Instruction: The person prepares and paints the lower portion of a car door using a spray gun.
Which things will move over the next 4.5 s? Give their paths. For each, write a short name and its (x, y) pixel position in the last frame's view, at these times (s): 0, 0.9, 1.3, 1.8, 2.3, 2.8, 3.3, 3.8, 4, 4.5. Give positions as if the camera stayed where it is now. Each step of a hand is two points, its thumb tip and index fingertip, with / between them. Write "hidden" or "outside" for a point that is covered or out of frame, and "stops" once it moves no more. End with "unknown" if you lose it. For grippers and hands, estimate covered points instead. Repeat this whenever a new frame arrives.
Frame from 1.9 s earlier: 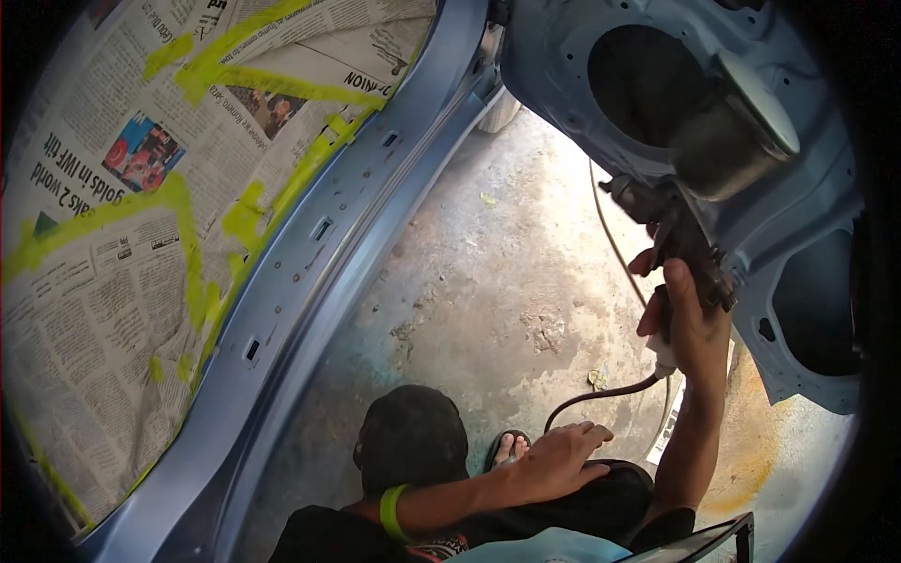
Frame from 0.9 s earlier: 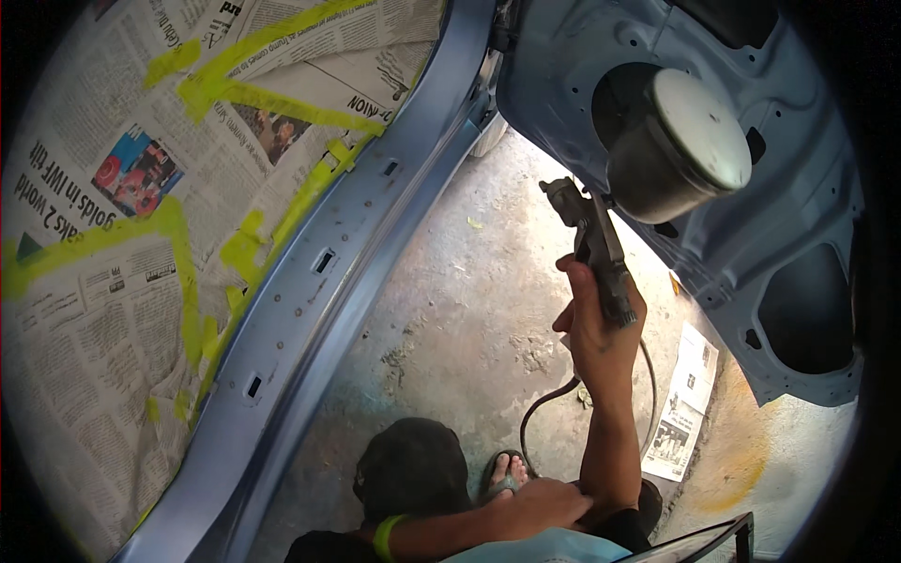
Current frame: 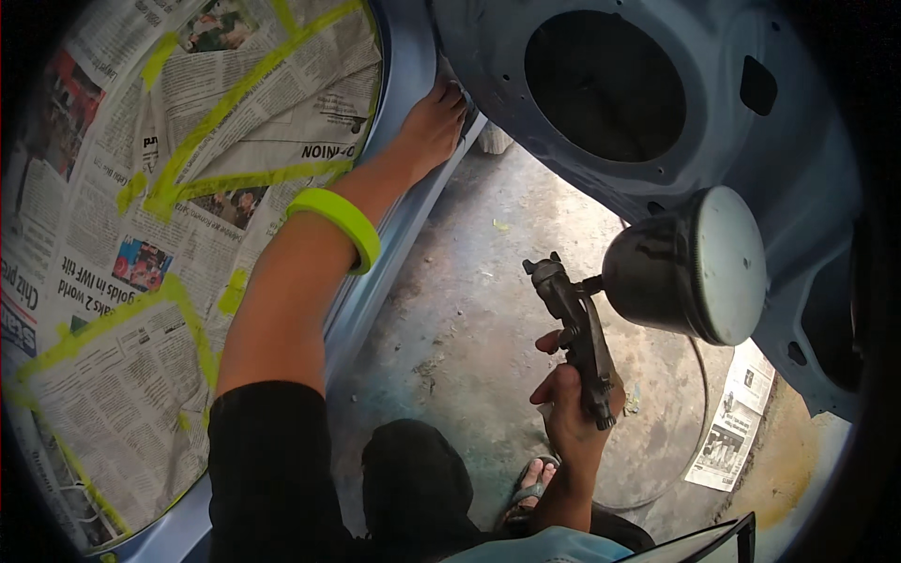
metal spray gun with paint cup: (577, 312) (576, 310) (576, 310) (558, 314) (562, 307) (571, 280) (549, 247) (534, 280) (541, 285) (540, 278)
dark air hose: (704, 408) (712, 392) (725, 390) (729, 385) (739, 392) (540, 438) (513, 442) (524, 443) (717, 380) (721, 370)
left hand: (452, 128)/(455, 104) (468, 119)/(472, 109) (453, 105)/(460, 92) (468, 106)/(472, 95) (472, 192)/(461, 175) (406, 474)/(410, 466) (442, 292)/(428, 250) (453, 131)/(457, 107) (463, 127)/(463, 110) (465, 124)/(466, 112)
right hand: (549, 369)/(563, 324) (551, 363)/(565, 323) (550, 365)/(566, 322) (542, 368)/(557, 325) (543, 359)/(557, 321) (550, 337)/(576, 277) (527, 298)/(532, 285) (521, 342)/(529, 304) (521, 346)/(536, 299) (518, 337)/(535, 294)

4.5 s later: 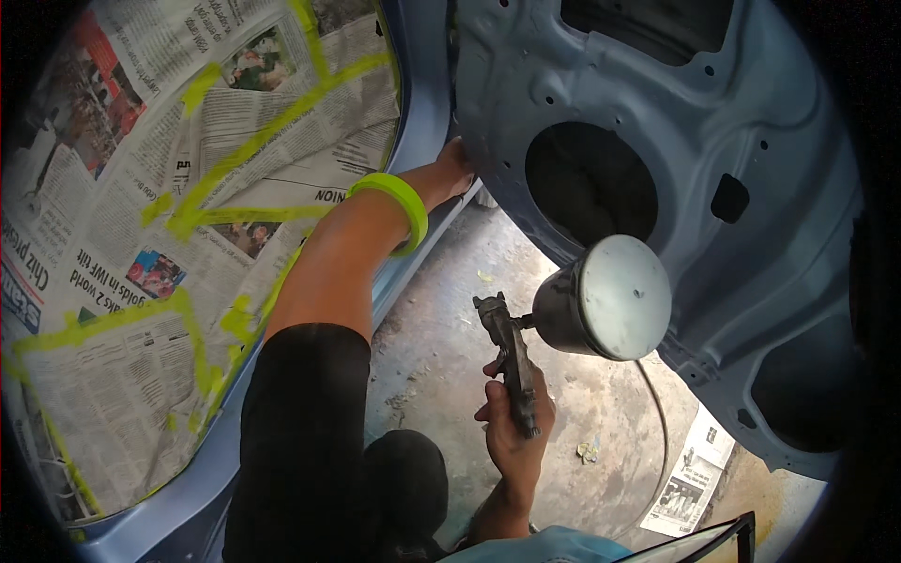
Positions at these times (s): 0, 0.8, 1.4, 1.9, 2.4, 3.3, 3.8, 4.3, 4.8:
metal spray gun with paint cup: (510, 338) (496, 347) (536, 333) (542, 334) (486, 293) (484, 276) (474, 267) (470, 253) (461, 267)
dark air hose: (663, 429) (680, 446) (668, 448) (514, 461) (517, 464) (509, 447) (516, 457) (495, 450) (490, 461)
left hand: (464, 180)/(468, 168) (427, 221)/(424, 207) (401, 538)/(363, 501) (500, 530)/(509, 514) (533, 536)/(538, 519) (492, 559)/(506, 555) (501, 552)/(514, 541) (503, 554)/(519, 538) (501, 548)/(519, 536)
right hand: (485, 386)/(504, 351) (482, 391)/(505, 355) (511, 369)/(518, 348) (521, 366)/(521, 359) (457, 320)/(481, 316) (453, 310)/(472, 304) (442, 297)/(469, 305) (430, 281)/(450, 286) (425, 292)/(446, 296)

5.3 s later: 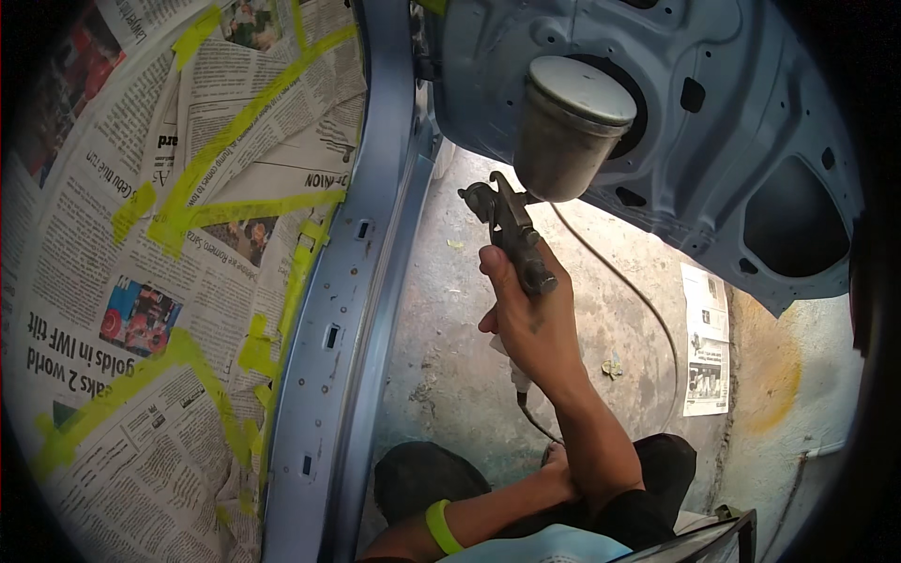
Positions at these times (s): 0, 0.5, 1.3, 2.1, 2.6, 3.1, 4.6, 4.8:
metal spray gun with paint cup: (510, 217) (559, 228) (522, 220) (593, 216) (673, 198) (693, 192) (701, 210) (698, 210)
dark air hose: (535, 422) (542, 412) (542, 411) (553, 385) (577, 374) (582, 380) (634, 395) (640, 390)
left hand: (584, 484)/(594, 468) (591, 486)/(594, 475) (592, 469)/(598, 455) (587, 471)/(599, 456) (589, 471)/(600, 439) (588, 470)/(598, 444) (420, 199)/(372, 159) (421, 206)/(377, 166)
right hand: (487, 251)/(496, 262) (538, 264)/(544, 267) (499, 271)/(513, 241) (564, 268)/(575, 232) (666, 251)/(647, 211) (693, 244)/(668, 213) (708, 252)/(673, 224) (704, 253)/(672, 226)

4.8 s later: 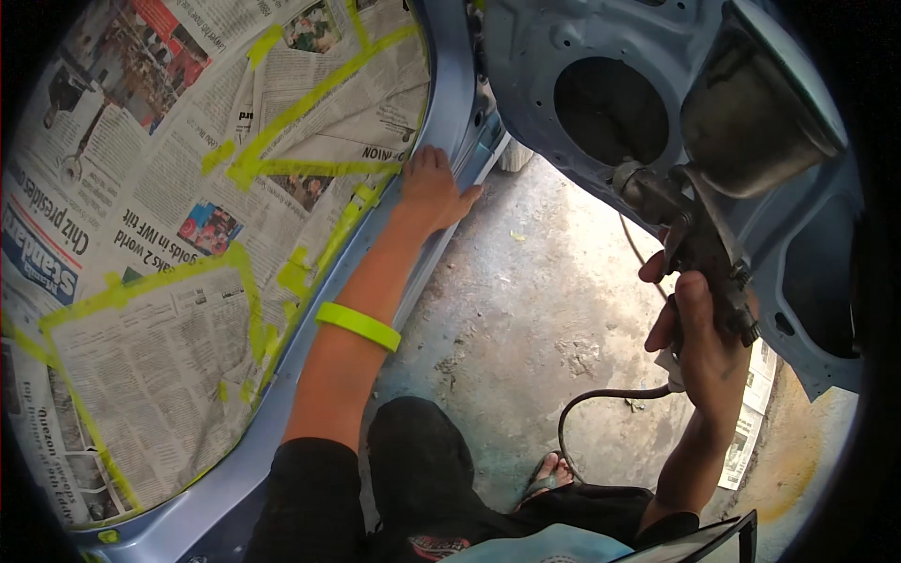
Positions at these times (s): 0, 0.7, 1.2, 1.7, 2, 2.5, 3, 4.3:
metal spray gun with paint cup: (693, 220) (701, 223) (699, 225) (689, 227) (692, 227) (691, 228) (693, 233) (682, 237)
dark air hose: (586, 396) (613, 399) (614, 398) (601, 399) (604, 401) (607, 402) (617, 406) (608, 412)
left hand: (471, 189)/(436, 147) (419, 166)/(415, 120) (419, 165)/(416, 116) (417, 164)/(413, 113) (418, 163)/(414, 112) (421, 165)/(417, 115) (414, 160)/(409, 114) (407, 174)/(419, 126)
right hand: (683, 264)/(670, 236) (692, 274)/(674, 243) (690, 280)/(673, 251) (686, 282)/(671, 242) (686, 285)/(670, 252) (686, 287)/(667, 256) (682, 296)/(669, 271) (679, 296)/(661, 248)

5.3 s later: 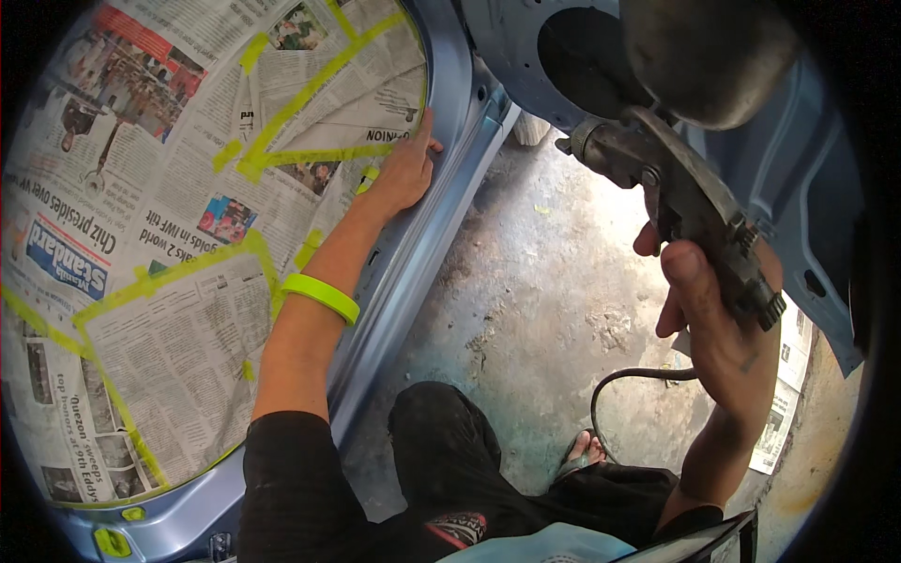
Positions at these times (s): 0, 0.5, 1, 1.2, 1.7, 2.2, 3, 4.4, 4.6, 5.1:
metal spray gun with paint cup: (673, 173) (665, 180) (665, 184) (670, 182) (633, 202) (647, 195) (651, 195) (657, 197) (666, 189) (714, 187)
dark air hose: (611, 376) (612, 375) (619, 378) (620, 377) (600, 379) (593, 400) (611, 394) (606, 404) (606, 412) (550, 423)
left hand: (425, 156)/(428, 107) (429, 158)/(434, 109) (422, 157)/(423, 109) (425, 160)/(429, 115) (491, 163)/(437, 136) (502, 150)/(451, 119) (431, 144)/(430, 106) (515, 167)/(483, 128) (558, 223)/(535, 193) (599, 250)/(581, 215)
right hand: (672, 239)/(660, 202) (654, 245)/(653, 212) (658, 248)/(656, 215) (661, 244)/(657, 216) (631, 252)/(625, 228) (645, 259)/(636, 234) (648, 246)/(637, 238) (656, 255)/(642, 227) (661, 249)/(651, 233) (714, 252)/(679, 212)

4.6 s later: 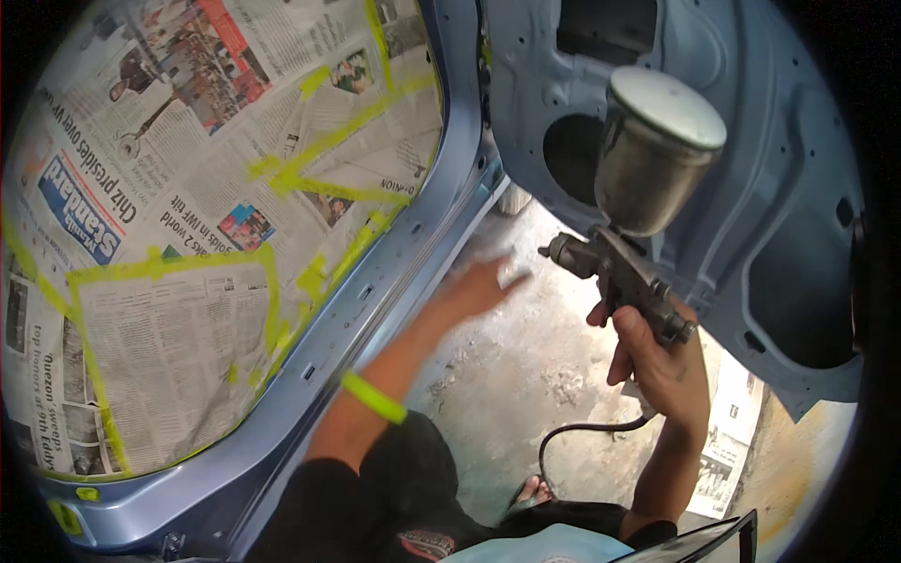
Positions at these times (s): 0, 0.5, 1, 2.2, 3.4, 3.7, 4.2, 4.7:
metal spray gun with paint cup: (622, 265) (656, 265) (649, 271) (622, 312) (660, 319) (682, 282) (648, 311) (658, 262)
dark air hose: (566, 428) (522, 434) (609, 452) (608, 434) (609, 456) (612, 443) (608, 457) (608, 411)
left hand: (527, 285)/(509, 257) (560, 311)/(547, 280) (587, 455)/(598, 421) (588, 444)/(602, 407) stops
right hand: (613, 307)/(607, 297) (649, 308)/(630, 282) (642, 314)/(654, 292) (631, 314)/(636, 312) (655, 333)/(665, 318) (675, 332)/(684, 315) (669, 328)/(675, 309) (626, 301)/(665, 279)

